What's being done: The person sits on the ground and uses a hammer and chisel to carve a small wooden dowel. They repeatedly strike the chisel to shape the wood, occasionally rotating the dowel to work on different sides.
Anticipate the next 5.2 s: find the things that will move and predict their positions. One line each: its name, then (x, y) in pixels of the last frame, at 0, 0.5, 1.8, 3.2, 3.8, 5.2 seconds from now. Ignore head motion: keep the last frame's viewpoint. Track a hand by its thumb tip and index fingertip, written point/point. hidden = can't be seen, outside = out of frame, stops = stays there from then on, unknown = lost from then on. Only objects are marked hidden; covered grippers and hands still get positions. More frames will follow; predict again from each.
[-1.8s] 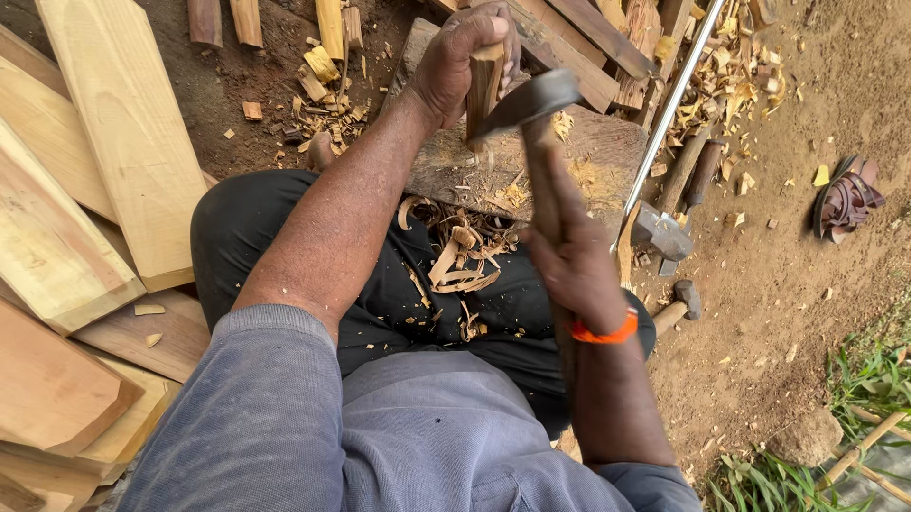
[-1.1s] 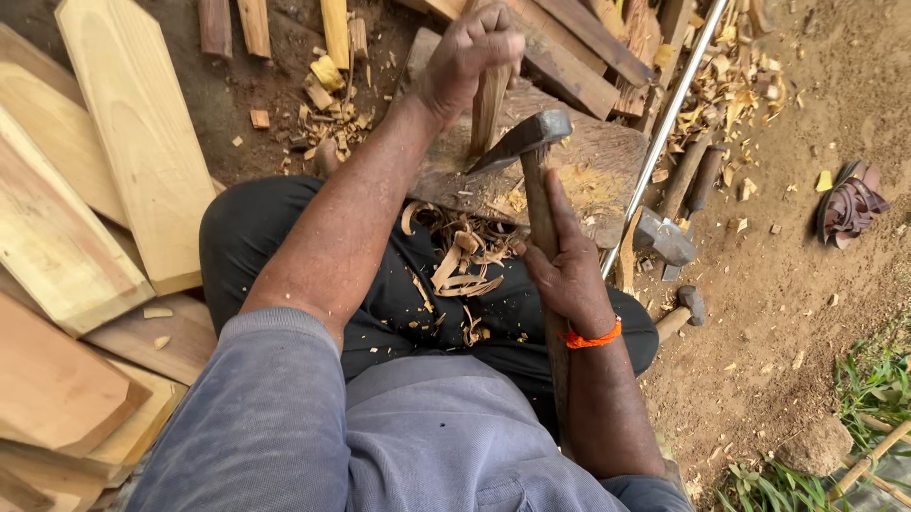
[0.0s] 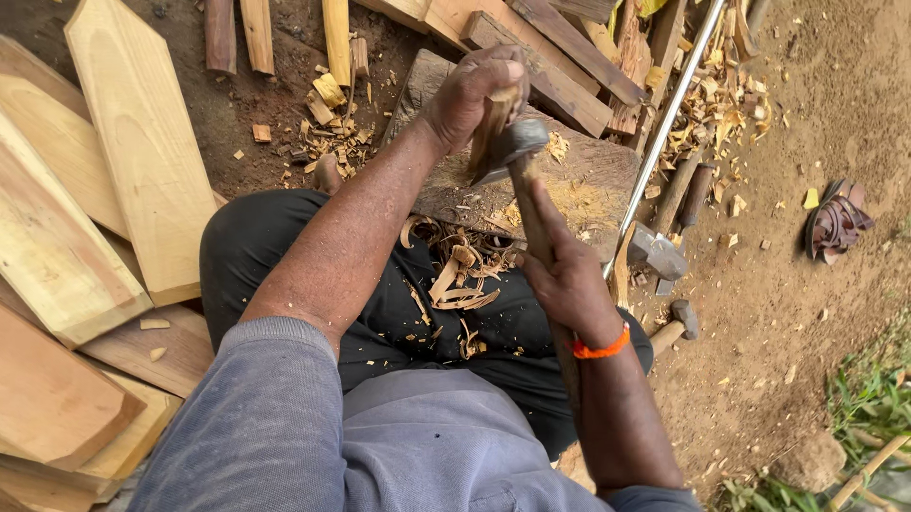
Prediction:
wooden-handled adze: (532, 216) (524, 213) (529, 197) (590, 175) (573, 180) (524, 198)
short brown wooden dowel: (492, 128) (482, 121) (467, 101) (483, 117) (481, 114) (464, 99)
left hand: (520, 68)/(516, 82) (505, 60)/(501, 80) (468, 28)/(485, 55) (510, 64)/(502, 74) (501, 48)/(499, 65) (472, 26)/(483, 58)
right hand: (519, 252)/(539, 166) (508, 245)/(531, 161) (520, 249)/(542, 167) (562, 237)/(618, 146) (548, 239)/(593, 149) (513, 249)/(539, 170)

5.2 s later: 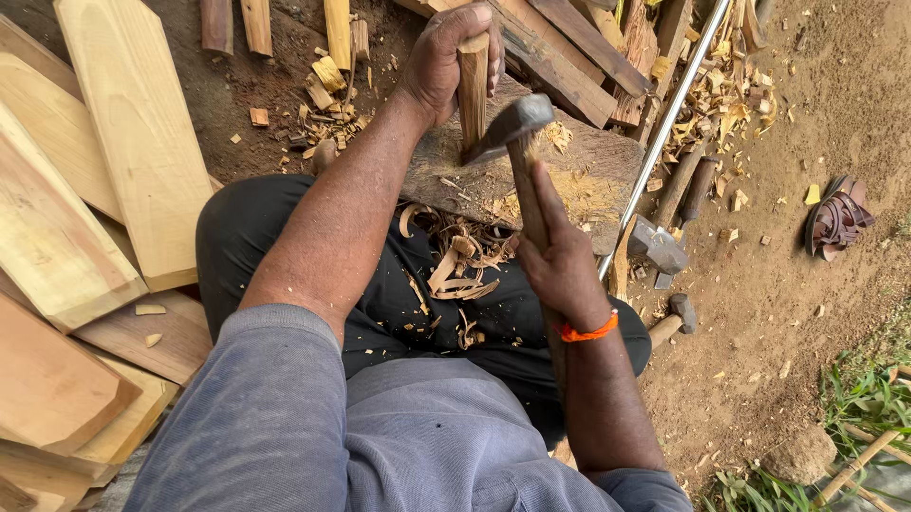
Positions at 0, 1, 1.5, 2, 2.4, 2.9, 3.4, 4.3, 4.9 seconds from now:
wooden-handled adze: (530, 196) (616, 163) (628, 173) (602, 181) (584, 177) (590, 179) (586, 180) (551, 190) (584, 195)
short brown wooden dowel: (473, 94) (488, 106) (488, 106) (481, 97) (478, 88) (481, 89) (477, 82) (481, 109) (498, 105)
left hand: (485, 20)/(493, 52) (512, 46)/(512, 66) (510, 43)/(513, 60) (497, 28)/(505, 51) (490, 15)/(501, 45) (494, 23)/(503, 45) (483, 21)/(485, 7) (516, 24)/(490, 12) (523, 71)/(499, 47)
right hand: (516, 247)/(546, 168) (570, 230)/(643, 130) (581, 237)/(666, 146) (556, 252)/(599, 165) (559, 238)/(607, 153) (562, 235)/(616, 155) (558, 240)/(611, 161) (536, 241)/(574, 159) (556, 227)/(600, 154)

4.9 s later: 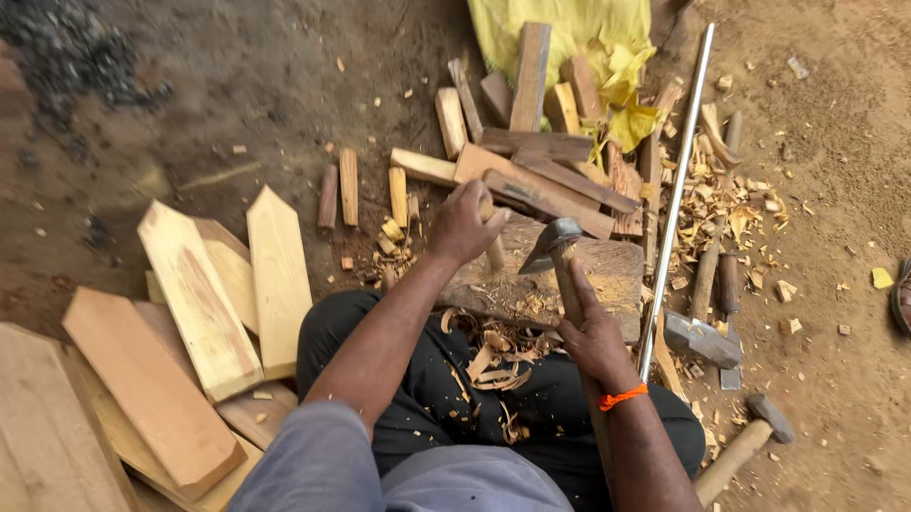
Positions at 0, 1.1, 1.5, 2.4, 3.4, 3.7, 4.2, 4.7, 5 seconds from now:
wooden-handled adze: (569, 292) (587, 269) (585, 274) (557, 304) (549, 291) (559, 300) stops
short brown wooden dowel: (492, 239) (506, 299) (466, 288) (481, 244) (480, 249) (484, 250) (483, 249) (486, 251) (487, 259)
left hand: (504, 215)/(486, 204) (498, 324)/(481, 315) (469, 327)/(486, 292) (460, 178)/(487, 211) (513, 199)/(509, 218) (510, 197)/(508, 219) (497, 191)/(494, 213) (498, 197)/(496, 219) (516, 232)/(502, 237)
right hand: (557, 322)/(574, 259) (563, 301)/(591, 242) (561, 298)/(591, 240) (544, 331)/(563, 271) (539, 306)/(562, 256) (466, 409)/(508, 384) (520, 434)/(542, 443) (504, 381)/(521, 375) (551, 360)/(583, 316)

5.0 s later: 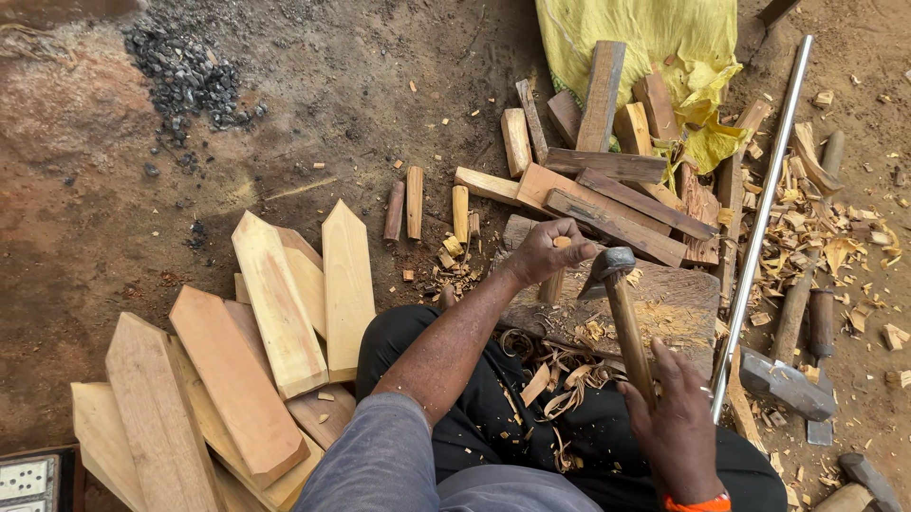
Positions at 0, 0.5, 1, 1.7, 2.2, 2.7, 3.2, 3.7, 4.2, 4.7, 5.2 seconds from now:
wooden-handled adze: (626, 327) (661, 359) (667, 380) (644, 362) (620, 343) (558, 298) (527, 290) (553, 291) (537, 294) (532, 303) (529, 306)
short brown wooden dowel: (555, 274) (543, 462) (474, 420) (381, 418) (559, 272) (556, 277) (554, 271) (552, 275) (551, 278) (552, 278) (559, 278)
left hand: (585, 248)/(571, 252) outside (518, 439)/(492, 419) (412, 410)/(414, 408) (572, 217)/(572, 237) (565, 243)/(565, 259) (561, 229)/(565, 251) (558, 230)/(563, 252) (559, 236)/(559, 253) (559, 233)/(563, 249) (569, 235)/(570, 254)
right hand: (622, 383)/(659, 338) (619, 388)/(653, 329) (622, 391)/(661, 334) (620, 384)/(661, 327) (615, 394)/(647, 337) (626, 391)/(639, 319) (608, 383)/(618, 316) (625, 371)/(651, 302) (613, 371)/(624, 305) (600, 373)/(606, 305) (599, 375)/(607, 307)

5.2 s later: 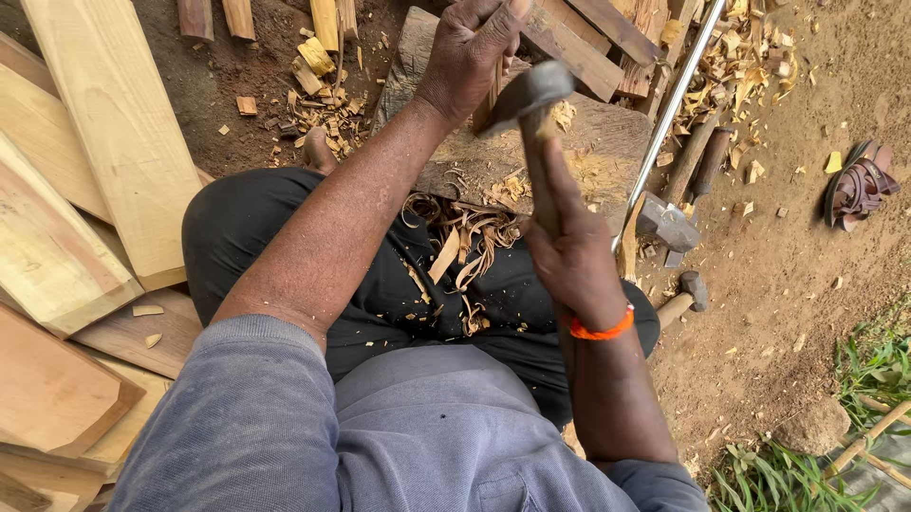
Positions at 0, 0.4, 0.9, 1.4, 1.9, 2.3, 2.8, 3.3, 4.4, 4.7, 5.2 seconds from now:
wooden-handled adze: (541, 174) (559, 170) (577, 184) (581, 175) (585, 183) (576, 179) (545, 193) (536, 198) (545, 185) (568, 182) (534, 186)
short brown wooden dowel: (488, 88) (484, 87) (485, 94) (481, 88) (478, 88) (483, 88) (480, 102) (482, 112) (476, 92) stops
left hand: (518, 14)/(507, 49) (507, 7)/(499, 37) (511, 32)/(506, 47) (513, 28)/(501, 59) (506, 17)/(498, 48) (501, 16)/(500, 47) outside/(514, 35) (526, 24)/(506, 65) (510, 10)/(498, 44) (508, 11)/(498, 50) (513, 19)/(491, 49)
right hand: (532, 230)/(561, 142) (548, 228)/(581, 138) (551, 243)/(590, 152) (559, 237)/(601, 145) (559, 241)/(606, 156) (555, 234)/(596, 147) (535, 242)/(564, 161) (525, 237)/(548, 150) (535, 237)/(566, 157) (544, 233)/(585, 144) (529, 234)/(554, 151)

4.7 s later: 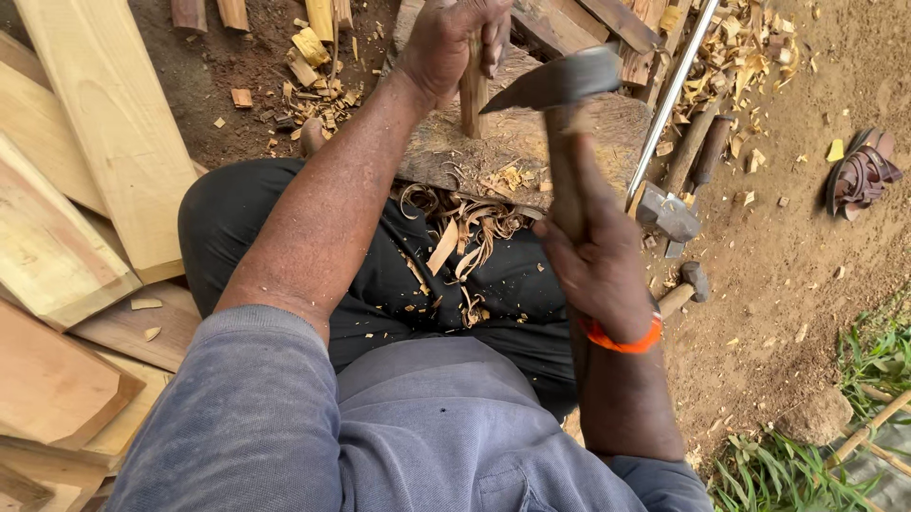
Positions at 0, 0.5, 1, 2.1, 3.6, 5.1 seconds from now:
wooden-handled adze: (565, 174) (530, 179) (538, 192) (550, 175) (573, 199) (592, 196)
short brown wooden dowel: (471, 82) (473, 84) (477, 92) (483, 61) (489, 102) (476, 104)
left hand: (503, 0)/(493, 41) (508, 9)/(486, 40) (518, 9)/(503, 52) outside/(513, 4) (525, 32)/(520, 59) (506, 18)/(510, 51)
right hand: (541, 225)/(582, 135) (526, 227)/(550, 143) (523, 229)/(551, 149) (526, 212)/(549, 125) (548, 255)/(585, 175) (566, 256)/(613, 172)

